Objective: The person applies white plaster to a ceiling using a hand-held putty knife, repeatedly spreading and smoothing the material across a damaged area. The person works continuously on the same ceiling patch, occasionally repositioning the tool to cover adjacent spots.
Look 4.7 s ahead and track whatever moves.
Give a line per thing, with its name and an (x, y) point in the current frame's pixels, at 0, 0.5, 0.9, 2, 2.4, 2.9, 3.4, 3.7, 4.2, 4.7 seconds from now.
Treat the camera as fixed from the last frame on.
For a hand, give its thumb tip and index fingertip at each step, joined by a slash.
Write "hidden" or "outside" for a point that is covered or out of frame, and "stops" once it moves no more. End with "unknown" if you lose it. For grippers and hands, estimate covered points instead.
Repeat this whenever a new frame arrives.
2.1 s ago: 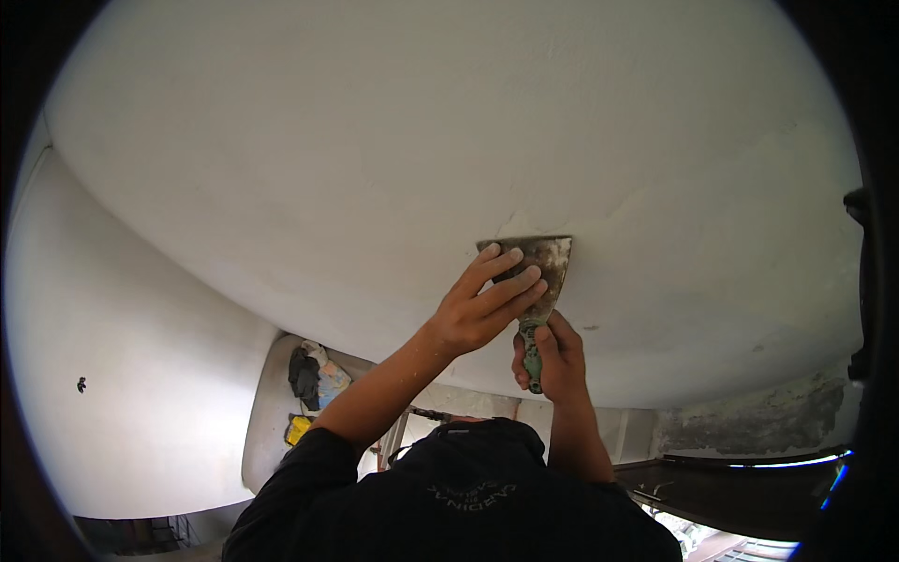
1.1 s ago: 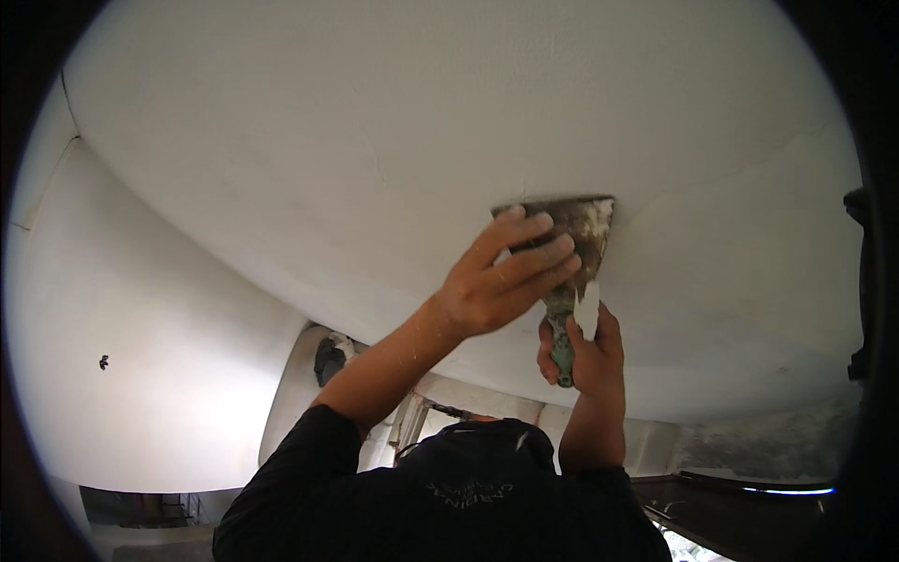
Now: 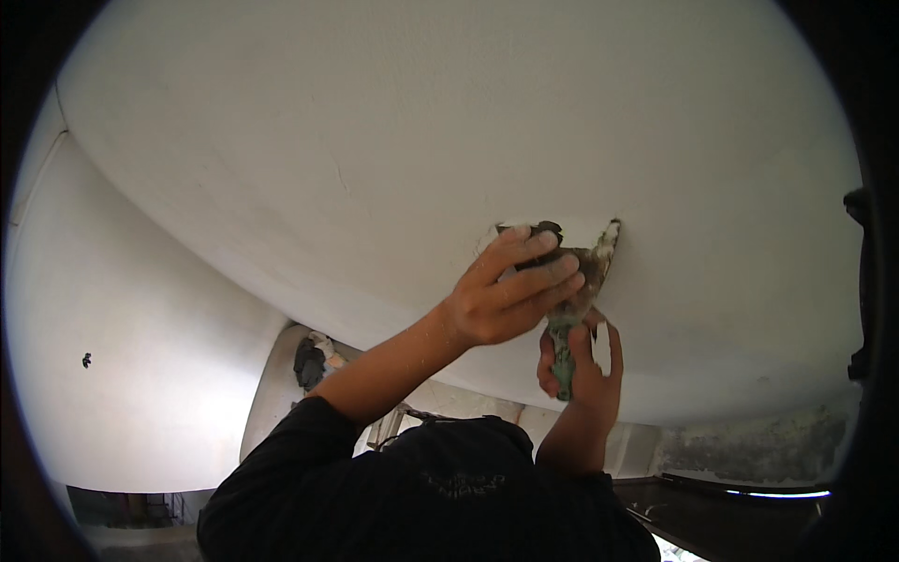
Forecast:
putty knife with green handle: (565, 292) (576, 225) (549, 379) (559, 319) (573, 323) (587, 323) (587, 312) (585, 311) (576, 323) (582, 306)
left hand: (556, 282)/(575, 283) (557, 232)/(582, 206) (511, 383)/(533, 376) (544, 354)/(568, 335) (559, 362)/(576, 347) (567, 350)/(579, 339) (555, 334)/(573, 329) (555, 303)/(571, 284) (548, 301)/(562, 289) (554, 275)/(562, 268)
right hand: (573, 321)/(559, 307) (589, 263)/(562, 276) (545, 419)/(553, 406) (558, 364)/(540, 343) (573, 370)/(554, 341) (583, 364)/(562, 347) (585, 385)/(602, 316) (589, 367)/(593, 309) (584, 378)/(582, 313) (590, 355)/(591, 290)

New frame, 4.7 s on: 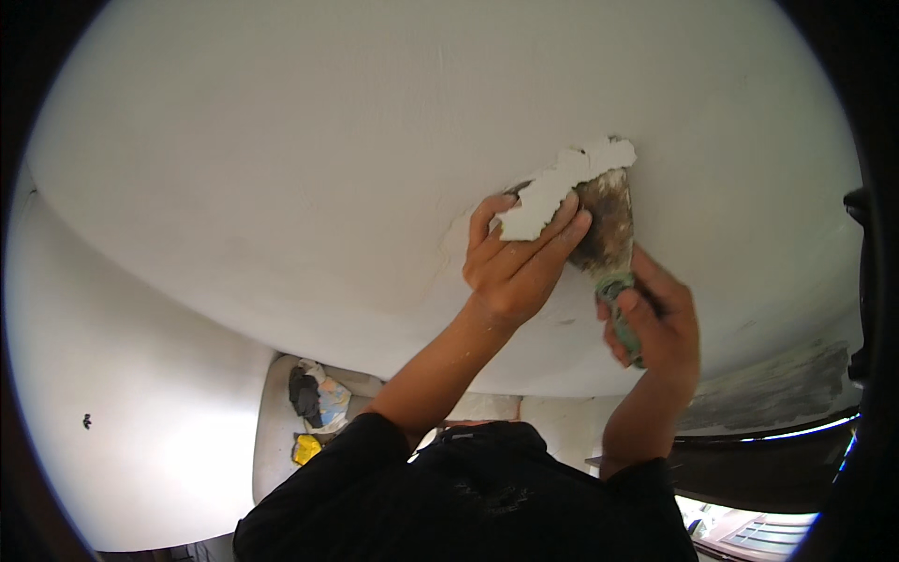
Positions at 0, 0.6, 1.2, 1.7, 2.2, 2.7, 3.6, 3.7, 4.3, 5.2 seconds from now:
putty knife with green handle: (605, 247) (622, 249) (648, 269) (625, 266) (669, 357) (608, 354) (632, 331) (629, 325) (614, 313) (567, 318)
left hand: (574, 225)/(583, 215) (578, 255)/(596, 241) (614, 272)/(625, 261) (575, 275)/(600, 254) (590, 416)/(593, 395) (591, 366)/(606, 348) (617, 333)/(621, 317) (617, 333)/(620, 317) (599, 314)/(603, 297) (554, 323)/(558, 304)
right hand: (624, 288)/(607, 235) (645, 299)/(629, 254) (669, 315)/(640, 283) (636, 323)/(608, 272) (664, 398)/(666, 378) (617, 380)/(608, 361) (645, 362)/(639, 340) (645, 362)/(638, 340) (634, 340)/(626, 325) (587, 351)/(575, 332)

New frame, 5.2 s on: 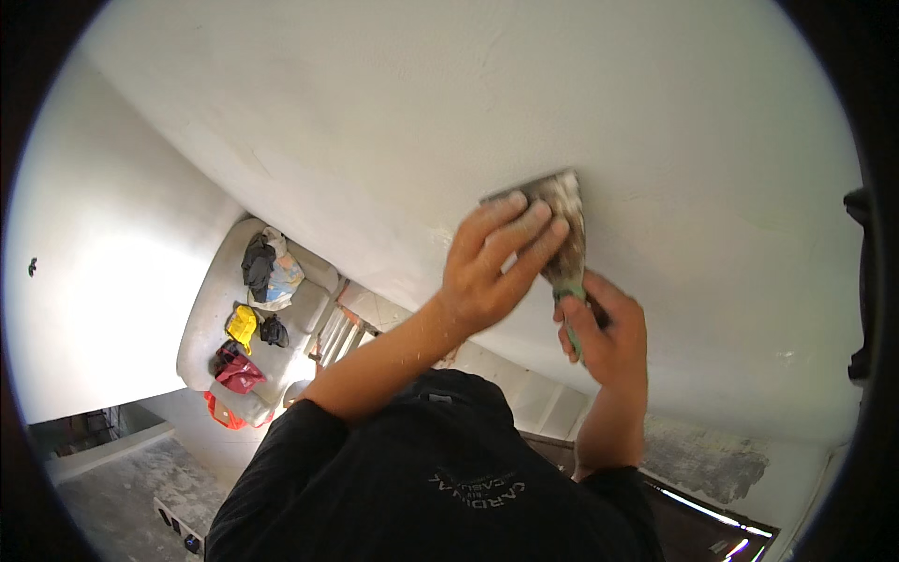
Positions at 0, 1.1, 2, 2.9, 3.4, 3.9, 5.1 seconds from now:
putty knife with green handle: (560, 250) (599, 271) (592, 280) (627, 282) (598, 298) (595, 295) (589, 263)
left hand: (542, 249)/(562, 224) (576, 281)/(593, 254) (569, 274)/(589, 254) (603, 289)/(609, 268) (577, 298)/(594, 275) (569, 294)/(592, 273) (570, 254)/(602, 240)
right hand: (566, 298)/(559, 272) (609, 311)/(604, 296) (609, 336)/(605, 291) (638, 320)/(644, 297) (598, 341)/(603, 312) (589, 343)/(593, 315) (579, 325)/(584, 288)

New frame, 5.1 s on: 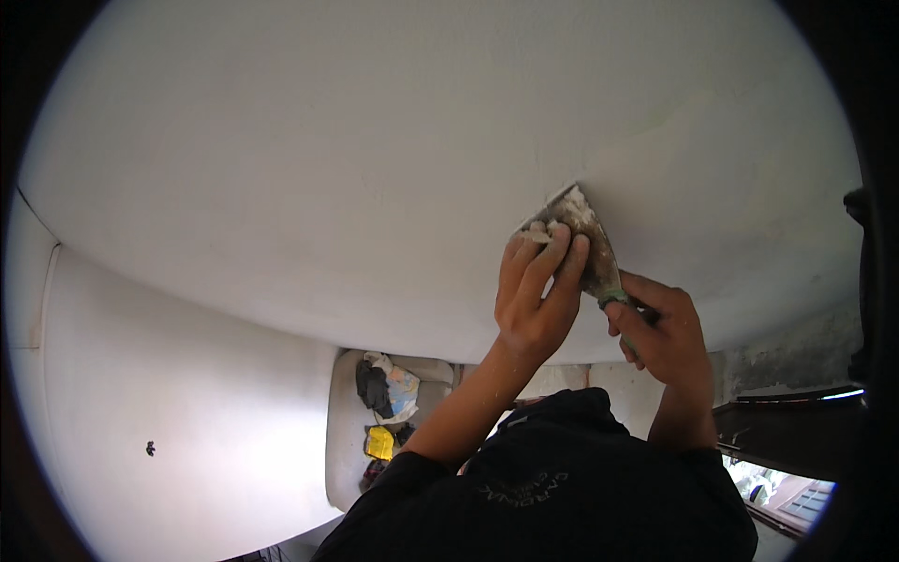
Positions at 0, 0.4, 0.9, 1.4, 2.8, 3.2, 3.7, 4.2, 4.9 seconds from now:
putty knife with green handle: (589, 259) (594, 263) (571, 249) (564, 254) (579, 315) (584, 294) (560, 230) (565, 233) (617, 230)
left hand: (572, 261)/(581, 238) (562, 269)/(578, 245) (539, 264)/(560, 227) (541, 268)/(560, 242) (517, 322)/(531, 304) (564, 299)/(577, 271) (557, 233)/(566, 201) (564, 234)/(574, 206) (615, 249)/(620, 207)
right hand: (609, 311)/(601, 278) (595, 307)/(583, 287) (577, 298)/(561, 286) (564, 296)/(551, 283) (592, 370)/(590, 338) (590, 350)/(576, 317) (568, 280)/(552, 255) (570, 277)/(555, 271) (629, 298)/(612, 282)

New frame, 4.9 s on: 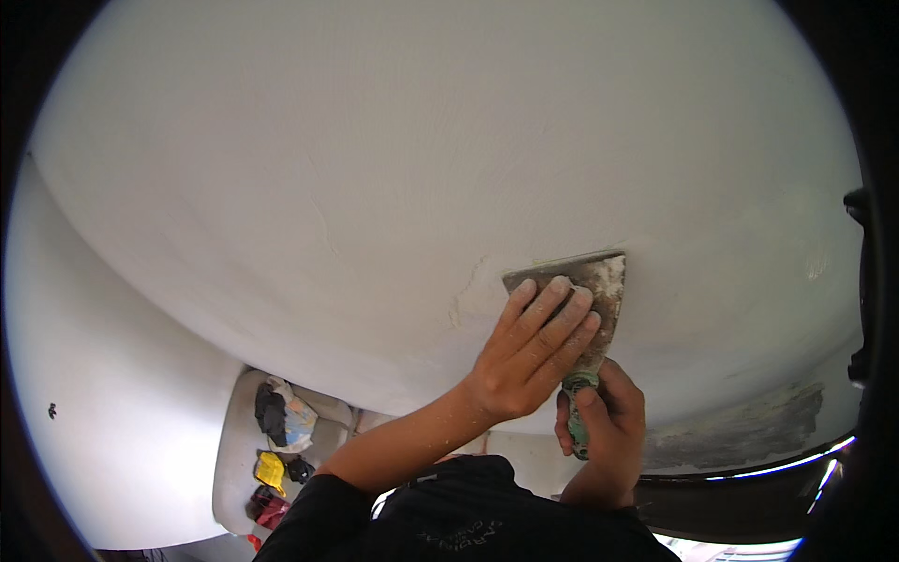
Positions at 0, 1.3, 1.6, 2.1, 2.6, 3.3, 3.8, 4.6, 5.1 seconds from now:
putty knife with green handle: (580, 332) (570, 307) (597, 250) (485, 408) (477, 395) (512, 379) (509, 383) (517, 376) (519, 380)
left hand: (575, 345)/(590, 316) (563, 314)/(586, 289) (564, 252)/(607, 223) (453, 429)/(463, 410) (453, 418)/(446, 399) (508, 384)/(511, 362) (502, 387)/(507, 363) (506, 382)/(512, 359) (502, 386)/(513, 367)
right hand: (581, 385)/(565, 369) (566, 350)/(550, 338) (592, 311)/(572, 289) (502, 439)/(503, 413) (490, 432)/(489, 414) (525, 412)/(522, 396) (519, 415)/(518, 409) (526, 406)/(528, 403) (526, 425)/(523, 405)

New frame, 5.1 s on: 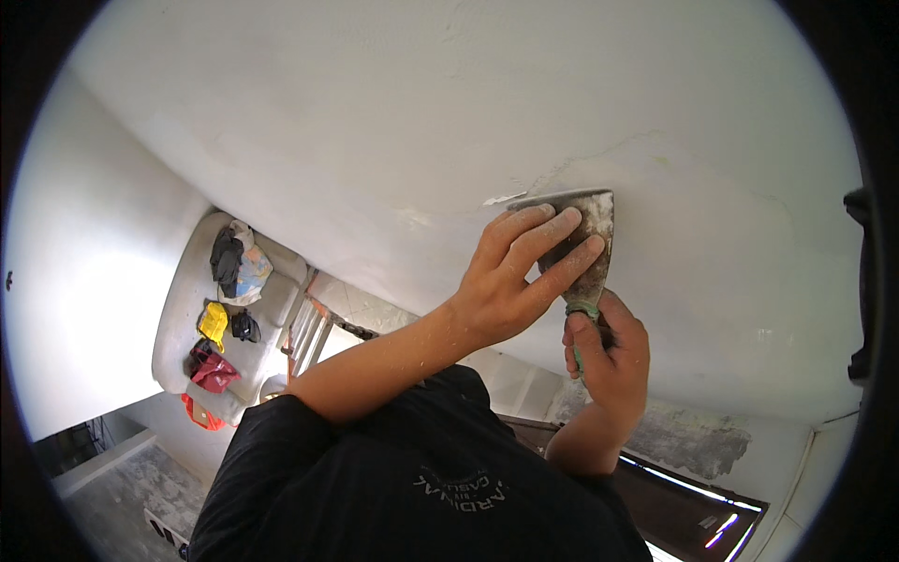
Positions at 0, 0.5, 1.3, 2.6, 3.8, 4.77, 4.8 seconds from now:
putty knife with green handle: (577, 264) (562, 265) (533, 257) (536, 241) (502, 243) (495, 241) (494, 238)
left hand: (552, 265)/(589, 245) (545, 271)/(570, 251) (517, 261)/(553, 241) (508, 247)/(529, 219) (484, 248)/(508, 219) (474, 245)/(495, 215) (471, 243)/(493, 212)
right hand: (569, 317)/(567, 294) (554, 311)/(553, 311) (520, 288)/(511, 288) (531, 290)/(536, 289) (496, 291)/(501, 282) (489, 291)/(495, 287) (487, 288)/(493, 283)

